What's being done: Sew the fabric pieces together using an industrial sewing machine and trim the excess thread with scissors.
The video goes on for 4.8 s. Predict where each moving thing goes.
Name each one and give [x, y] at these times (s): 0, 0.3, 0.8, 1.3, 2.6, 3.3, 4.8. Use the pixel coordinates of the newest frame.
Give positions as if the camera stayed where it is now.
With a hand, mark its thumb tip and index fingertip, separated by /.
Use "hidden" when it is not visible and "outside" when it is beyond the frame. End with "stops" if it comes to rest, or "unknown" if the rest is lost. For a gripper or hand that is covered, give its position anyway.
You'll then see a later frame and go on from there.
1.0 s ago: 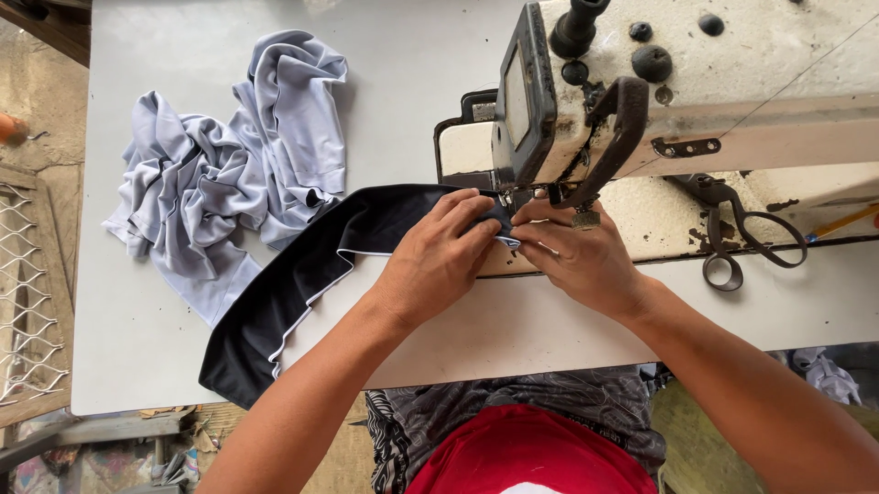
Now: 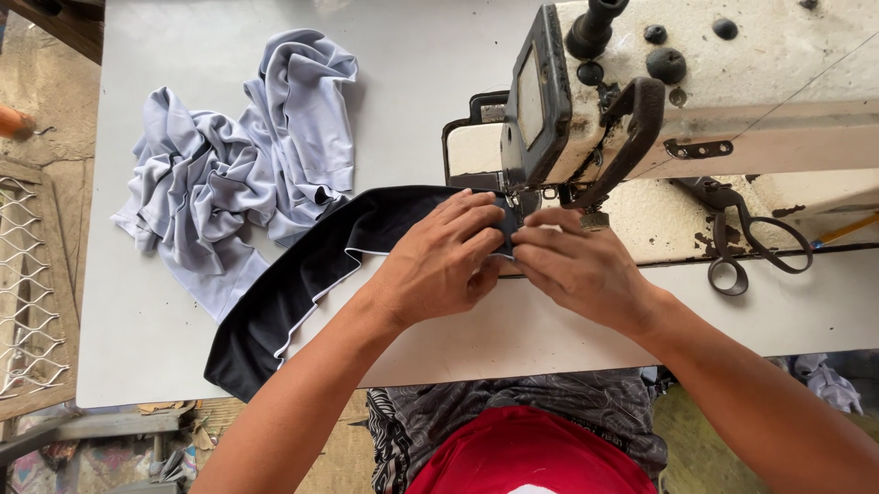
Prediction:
dark navy fabric strip with white edge: [324, 261] [323, 258] [324, 257] [342, 236] [333, 238] [533, 329] [485, 320]
left hand: [509, 250]/[506, 237] [495, 250]/[511, 228] [488, 256]/[510, 237] [487, 249]/[507, 241] [471, 224]/[501, 201] [504, 285]/[503, 263] [507, 295]/[496, 215]
right hand: [518, 256]/[512, 254] [522, 261]/[512, 259] [517, 266]/[510, 261] [511, 280]/[511, 258] [518, 268]/[526, 236] [544, 290]/[528, 262] [502, 423]/[510, 355]

